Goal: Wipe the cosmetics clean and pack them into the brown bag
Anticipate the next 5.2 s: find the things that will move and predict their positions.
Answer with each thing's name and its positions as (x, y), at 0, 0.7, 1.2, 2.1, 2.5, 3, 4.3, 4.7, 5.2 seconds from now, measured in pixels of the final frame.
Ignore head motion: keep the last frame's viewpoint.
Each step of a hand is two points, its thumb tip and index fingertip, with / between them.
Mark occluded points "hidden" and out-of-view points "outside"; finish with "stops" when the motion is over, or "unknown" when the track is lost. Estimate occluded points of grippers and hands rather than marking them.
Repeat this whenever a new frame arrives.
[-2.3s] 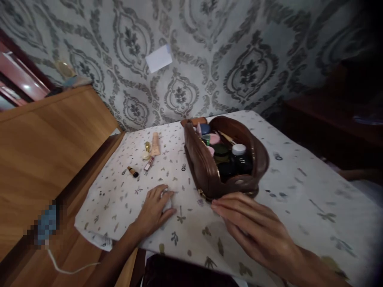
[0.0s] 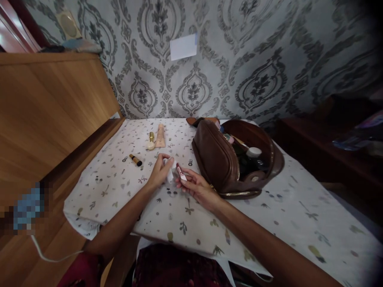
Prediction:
white wipe: (171, 172) (167, 163) (179, 169) (176, 167) (182, 172) (173, 165) (172, 168) (178, 173) (171, 169)
left hand: (172, 158)/(170, 159) (167, 167)/(170, 160) (178, 174)/(182, 162) (175, 169)/(179, 164) (179, 172)/(186, 172) (168, 165)/(175, 164) (168, 168)/(174, 168) (172, 173)/(180, 175) (166, 170)/(172, 171)
right hand: (181, 180)/(177, 169) (184, 175)/(185, 166) (184, 175)/(185, 168) (185, 175)/(183, 164) (183, 176)/(182, 166) (183, 176)/(183, 166) (181, 178)/(181, 172) (182, 181)/(184, 166) (181, 178)/(181, 174)

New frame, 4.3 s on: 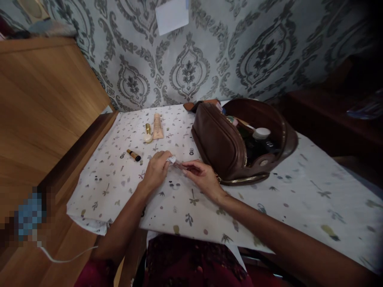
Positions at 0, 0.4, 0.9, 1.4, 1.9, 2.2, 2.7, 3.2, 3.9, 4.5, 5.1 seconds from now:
white wipe: (172, 160) (179, 165) (171, 161) (180, 164) (170, 163) (176, 163) (165, 169) (183, 179) (182, 182) (154, 181) (156, 181)
pink lip gloss tube: (180, 166) (185, 168) (179, 166) (186, 166) (178, 167) (181, 168) (177, 172) hidden hidden (173, 181) (251, 100)
left hand: (168, 161)/(174, 160) (172, 166)/(181, 167) (166, 163)/(172, 163) (172, 164)/(181, 164) (164, 163)/(170, 165) (169, 164)/(177, 164) (161, 169)/(168, 170) (173, 176)/(182, 177) (172, 181)/(181, 181) (151, 181)/(155, 177) (151, 181)/(154, 175)
right hand: (182, 171)/(182, 164) (183, 173)/(185, 157) (182, 170)/(182, 166) (183, 172)/(183, 162) (182, 170)/(181, 169) (182, 172)/(181, 165) (181, 177)/(179, 170) (182, 180)/(181, 178) (180, 184)/(181, 182) (180, 185)/(179, 183) (246, 103)/(253, 102)

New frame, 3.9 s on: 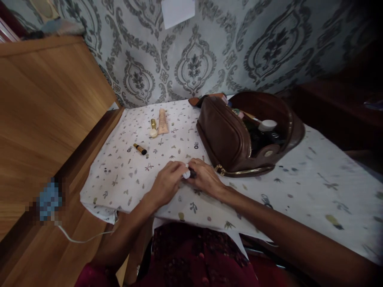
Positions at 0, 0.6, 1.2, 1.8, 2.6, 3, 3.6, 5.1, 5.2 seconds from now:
white wipe: (187, 173) (160, 173) (161, 173) (161, 173) (160, 173) (162, 174) (154, 160) (179, 171) (171, 161)
pink lip gloss tube: hidden (178, 172) (249, 98) (241, 106) hidden hidden hidden (244, 112) (244, 112)
shiny gold cosmetic tube: (153, 124) (153, 124) (153, 124) (153, 124) (153, 124) (153, 124) (153, 124) (186, 163) (186, 164)
left hand: (177, 172)/(186, 172) (158, 173)/(161, 169) (157, 173)/(160, 168) (158, 173)/(160, 168) (158, 173)/(160, 168) (158, 173)/(162, 168) (151, 161)/(154, 157) (186, 164)/(185, 157) (175, 155)/(174, 148)
right hand: (185, 176)/(186, 174) (185, 176)/(185, 174) (251, 95)/(259, 95) (250, 103)/(249, 107) (234, 108)/(240, 113) (230, 110)/(238, 107) (245, 100)/(240, 108) (189, 171)/(184, 165) (189, 171)/(187, 169)

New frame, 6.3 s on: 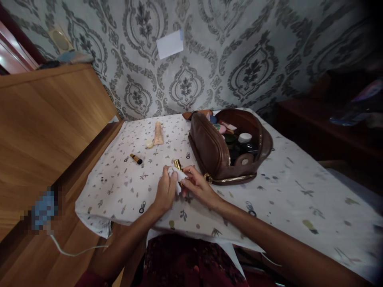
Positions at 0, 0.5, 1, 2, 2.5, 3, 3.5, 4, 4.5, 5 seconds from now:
white wipe: (177, 178) (180, 181) (207, 191) (242, 185) (238, 188) (237, 190) (236, 192) (235, 193) (232, 192) (197, 184)
shiny gold cosmetic tube: (180, 169) (179, 176) (216, 191) hidden hidden (239, 155) (232, 163) hidden hidden hidden
left hand: (174, 171)/(175, 173) (181, 178)/(181, 174) (205, 192)/(216, 176) (223, 186)/(247, 164) (220, 190)/(242, 168) (214, 191)/(235, 173) (214, 192)/(235, 173) (214, 191)/(235, 173) (212, 190)/(234, 171) (193, 184)/(199, 179)
right hand: (180, 179)/(180, 175) (187, 187)/(181, 179) (230, 183)/(225, 186) unknown

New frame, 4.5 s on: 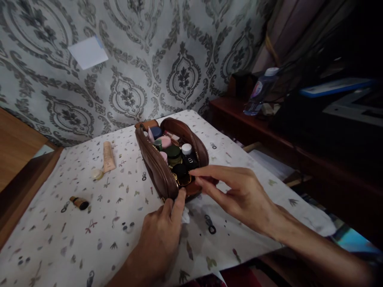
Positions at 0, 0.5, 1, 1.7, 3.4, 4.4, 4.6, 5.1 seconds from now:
white wipe: (186, 215) (148, 221) (52, 211) (77, 198) hidden (114, 198) (121, 197) (125, 196)
black and gold foundation bottle: (80, 203) (80, 203) (80, 203) (87, 208) (124, 206) (120, 207) (128, 218) (132, 219)
left hand: (167, 219)/(183, 190) (145, 223)/(150, 213) (60, 209)/(60, 204) (83, 197)/(82, 199) unknown
right hand: (200, 178)/(188, 177) (180, 231)/(175, 233) (140, 244)/(141, 255) (124, 234)/(118, 235) (124, 206)/(127, 198) (116, 215)/(127, 218) (112, 224)/(126, 224) unknown

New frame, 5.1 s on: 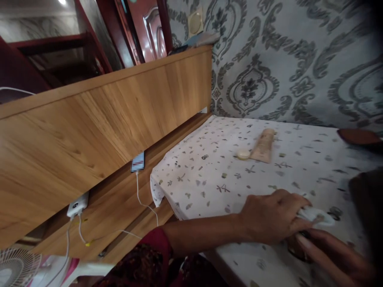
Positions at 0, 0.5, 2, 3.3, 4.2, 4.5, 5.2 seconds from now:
white wipe: (315, 215) (325, 210) (286, 225) (276, 217) (306, 245) (318, 257) (319, 271)
black and gold foundation bottle: (299, 246) (309, 239) (320, 237) (308, 233) (306, 219) (318, 221) (361, 247)
left hand: (311, 213)/(310, 204) (314, 218)/(325, 211) (279, 231)/(295, 225) (268, 225)/(286, 217) (312, 221)/(311, 250) (335, 247)/(329, 264) (367, 280)/(333, 255)

